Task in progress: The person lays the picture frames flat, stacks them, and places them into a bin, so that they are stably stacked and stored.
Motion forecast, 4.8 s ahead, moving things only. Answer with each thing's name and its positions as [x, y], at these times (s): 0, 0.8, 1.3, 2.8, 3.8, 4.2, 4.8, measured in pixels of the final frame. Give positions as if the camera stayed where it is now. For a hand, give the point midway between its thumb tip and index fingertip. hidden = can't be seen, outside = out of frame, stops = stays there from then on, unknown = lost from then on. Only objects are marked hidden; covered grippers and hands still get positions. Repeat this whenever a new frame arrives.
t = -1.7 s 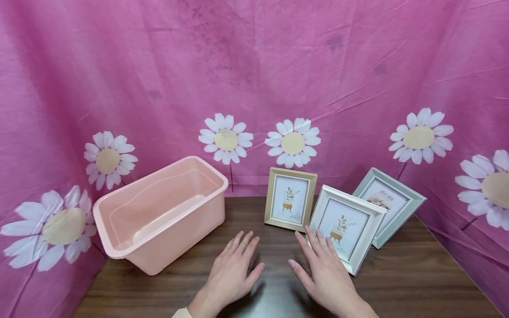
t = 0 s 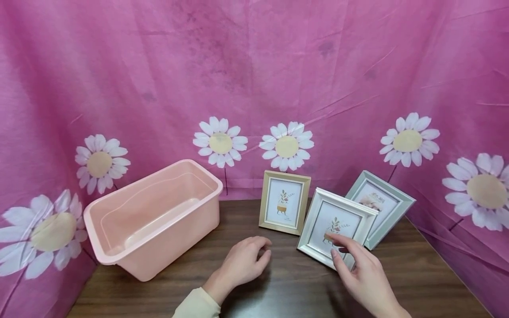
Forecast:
white picture frame: [335, 231] [335, 231] [335, 231] [335, 231] [336, 232] [331, 233] [316, 231]
left hand: [275, 252] [289, 244] [299, 237] [309, 235] [308, 236] [303, 237] [287, 236]
right hand: [339, 248] [363, 244] [380, 239] [375, 231] [380, 232] [375, 231] [357, 225]

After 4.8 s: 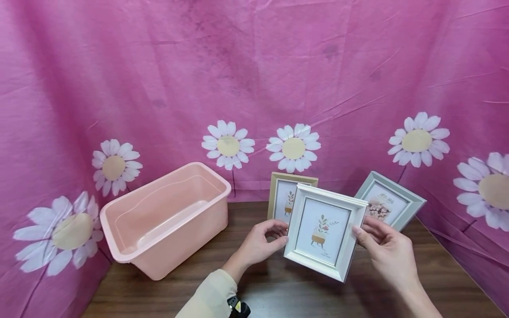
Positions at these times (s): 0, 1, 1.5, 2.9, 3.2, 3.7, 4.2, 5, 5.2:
white picture frame: [323, 231] [298, 233] [292, 234] [290, 224] [289, 223] [287, 227] [283, 232] [279, 244] [278, 247]
left hand: [294, 236] [280, 228] [276, 226] [270, 251] [267, 249] [261, 247] [252, 242] [244, 234] [244, 232]
right hand: [365, 226] [335, 221] [327, 219] [324, 209] [323, 210] [326, 205] [325, 216] [326, 250] [325, 258]

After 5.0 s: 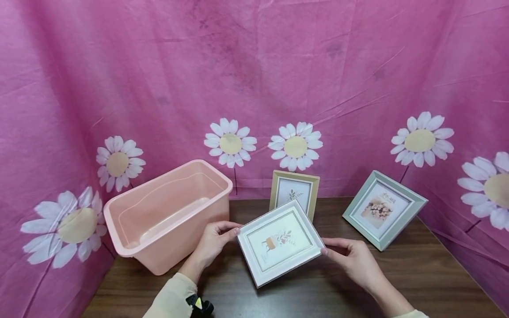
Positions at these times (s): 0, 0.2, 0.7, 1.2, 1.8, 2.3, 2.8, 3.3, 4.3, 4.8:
white picture frame: [280, 241] [279, 244] [276, 251] [275, 256] [274, 257] stops
right hand: [327, 248] [326, 256] [321, 272] [320, 283] [315, 286] [313, 285] [312, 285] [312, 286] [321, 249] [325, 225]

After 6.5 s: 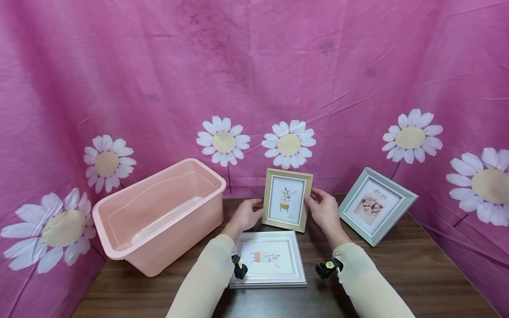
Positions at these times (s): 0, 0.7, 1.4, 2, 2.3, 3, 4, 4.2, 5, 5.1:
tan wooden picture frame: [286, 200] [288, 197] [289, 196] [286, 205] [284, 209] [284, 209] [287, 204] [286, 204] [283, 208] [282, 209]
left hand: [269, 206] [270, 201] [268, 202] [264, 206] [264, 209] [264, 223] [260, 233] [258, 231] [247, 225] [246, 224]
right hand: [316, 193] [317, 190] [321, 188] [320, 195] [319, 198] [319, 199] [323, 197] [323, 197] [327, 197] [328, 199]

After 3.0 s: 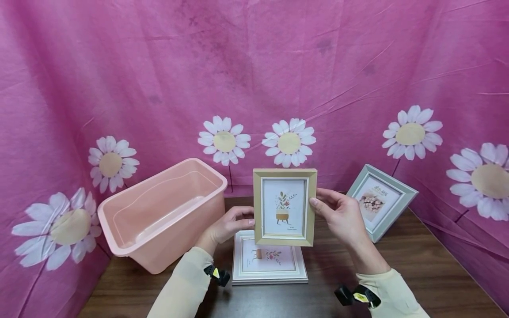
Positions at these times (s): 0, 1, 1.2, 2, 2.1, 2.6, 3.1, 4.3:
tan wooden picture frame: [284, 207] [287, 202] [286, 201] [283, 205] [283, 207] [277, 217] [275, 223] [270, 235]
left hand: [265, 220] [261, 230] [259, 228] [249, 223] [247, 222] [236, 216] stops
right hand: [318, 196] [323, 194] [323, 194] [327, 194] [328, 196] [324, 221] [319, 233] [311, 255]

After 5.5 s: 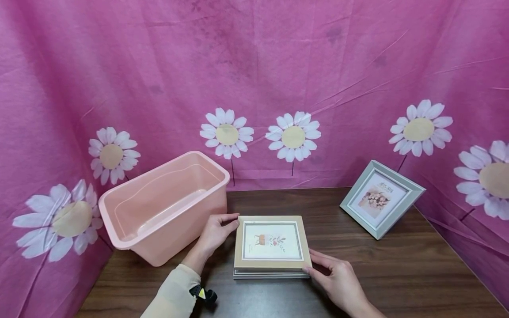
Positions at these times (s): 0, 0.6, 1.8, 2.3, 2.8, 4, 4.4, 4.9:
left hand: [244, 220] [243, 224] [243, 227] [243, 226] [241, 218] [269, 213] [272, 214] [277, 213]
right hand: [309, 265] [306, 269] [307, 268] [309, 268] [320, 259] [366, 229] [381, 224] [398, 219]

